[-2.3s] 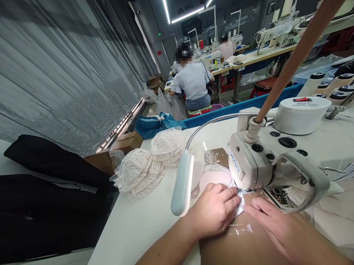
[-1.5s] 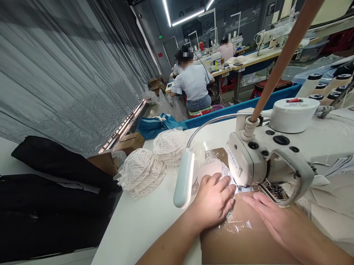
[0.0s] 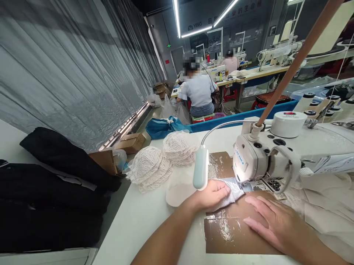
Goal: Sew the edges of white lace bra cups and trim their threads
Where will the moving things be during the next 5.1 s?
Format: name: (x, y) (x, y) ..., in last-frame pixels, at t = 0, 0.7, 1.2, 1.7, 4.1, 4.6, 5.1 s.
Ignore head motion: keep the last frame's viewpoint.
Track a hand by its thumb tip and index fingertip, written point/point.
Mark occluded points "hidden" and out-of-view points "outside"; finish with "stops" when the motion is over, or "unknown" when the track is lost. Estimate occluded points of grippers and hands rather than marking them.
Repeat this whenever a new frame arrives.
white lace bra cup with pad: (231, 191) (235, 204) (244, 211) (239, 200) (236, 230) (243, 244) (242, 249)
small black thread snips: hidden hidden hidden hidden hidden (266, 215) (257, 219)
left hand: (232, 190)/(223, 199) (236, 207)/(234, 209) (247, 219)/(245, 204) (240, 206)/(243, 196) (231, 214)/(227, 192) (246, 226)/(244, 218) (249, 229)/(244, 229)
right hand: (251, 215)/(247, 200) (261, 222)/(248, 220) (273, 232)/(254, 225) (267, 220)/(248, 212) unknown

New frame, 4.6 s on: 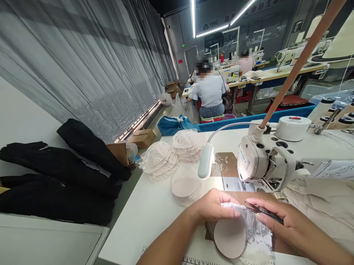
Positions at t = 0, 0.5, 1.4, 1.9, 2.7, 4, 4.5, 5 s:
white lace bra cup with pad: (239, 234) (237, 238) (237, 234) (238, 234) (239, 237) (244, 236) (243, 231) (249, 234)
small black thread snips: (264, 213) (255, 215) (258, 217) (259, 215) (257, 216) (258, 214) stops
left hand: (243, 217)/(243, 213) (246, 220)/(242, 223) (225, 211)/(220, 209) (246, 220)/(240, 217) (250, 221)/(246, 222) (229, 211)/(224, 211) (227, 205)/(224, 206) (230, 212)/(222, 217)
right hand: (256, 214)/(245, 203) (248, 215)/(243, 217) (246, 214)/(249, 227) (248, 212)/(247, 219) (249, 213)/(246, 221) (246, 212)/(252, 225) (247, 210)/(248, 219) (246, 211)/(242, 219)

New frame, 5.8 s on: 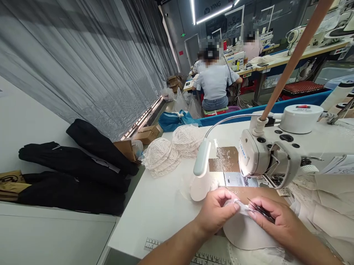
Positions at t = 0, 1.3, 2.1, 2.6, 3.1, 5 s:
white lace bra cup with pad: (202, 187) (202, 187) (202, 187) (202, 187) (202, 187) (223, 217)
white lace bra cup with pad: (250, 233) (241, 225) (247, 233) (246, 236) (246, 236) (264, 239)
small black thread snips: (263, 211) hidden (255, 203) (258, 212) (258, 213) hidden
left hand: (245, 209)/(241, 206) (240, 211)/(232, 212) (247, 210)/(243, 212) (249, 215)/(246, 218) (250, 216)/(241, 220) (225, 198)/(224, 195)
right hand: (248, 209)/(252, 218) (261, 228)/(249, 227) (256, 204)/(248, 204) (249, 212)/(243, 215) (250, 213)/(244, 217) unknown

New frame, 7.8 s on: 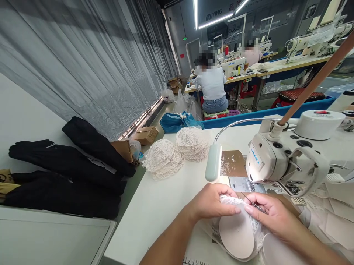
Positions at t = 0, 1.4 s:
left hand: (242, 215)/(238, 203) (250, 218)/(238, 218)

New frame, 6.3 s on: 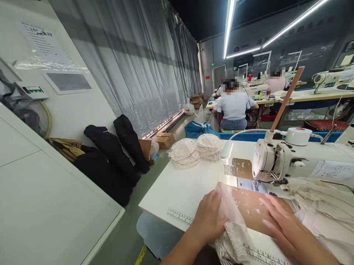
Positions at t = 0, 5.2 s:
white lace bra cup with pad: (232, 228) (193, 188)
white lace bra cup with pad: (235, 247) (261, 215)
left hand: (227, 223)/(221, 196) (249, 243)/(241, 252)
right hand: (265, 225)/(257, 205) (269, 208)/(271, 222)

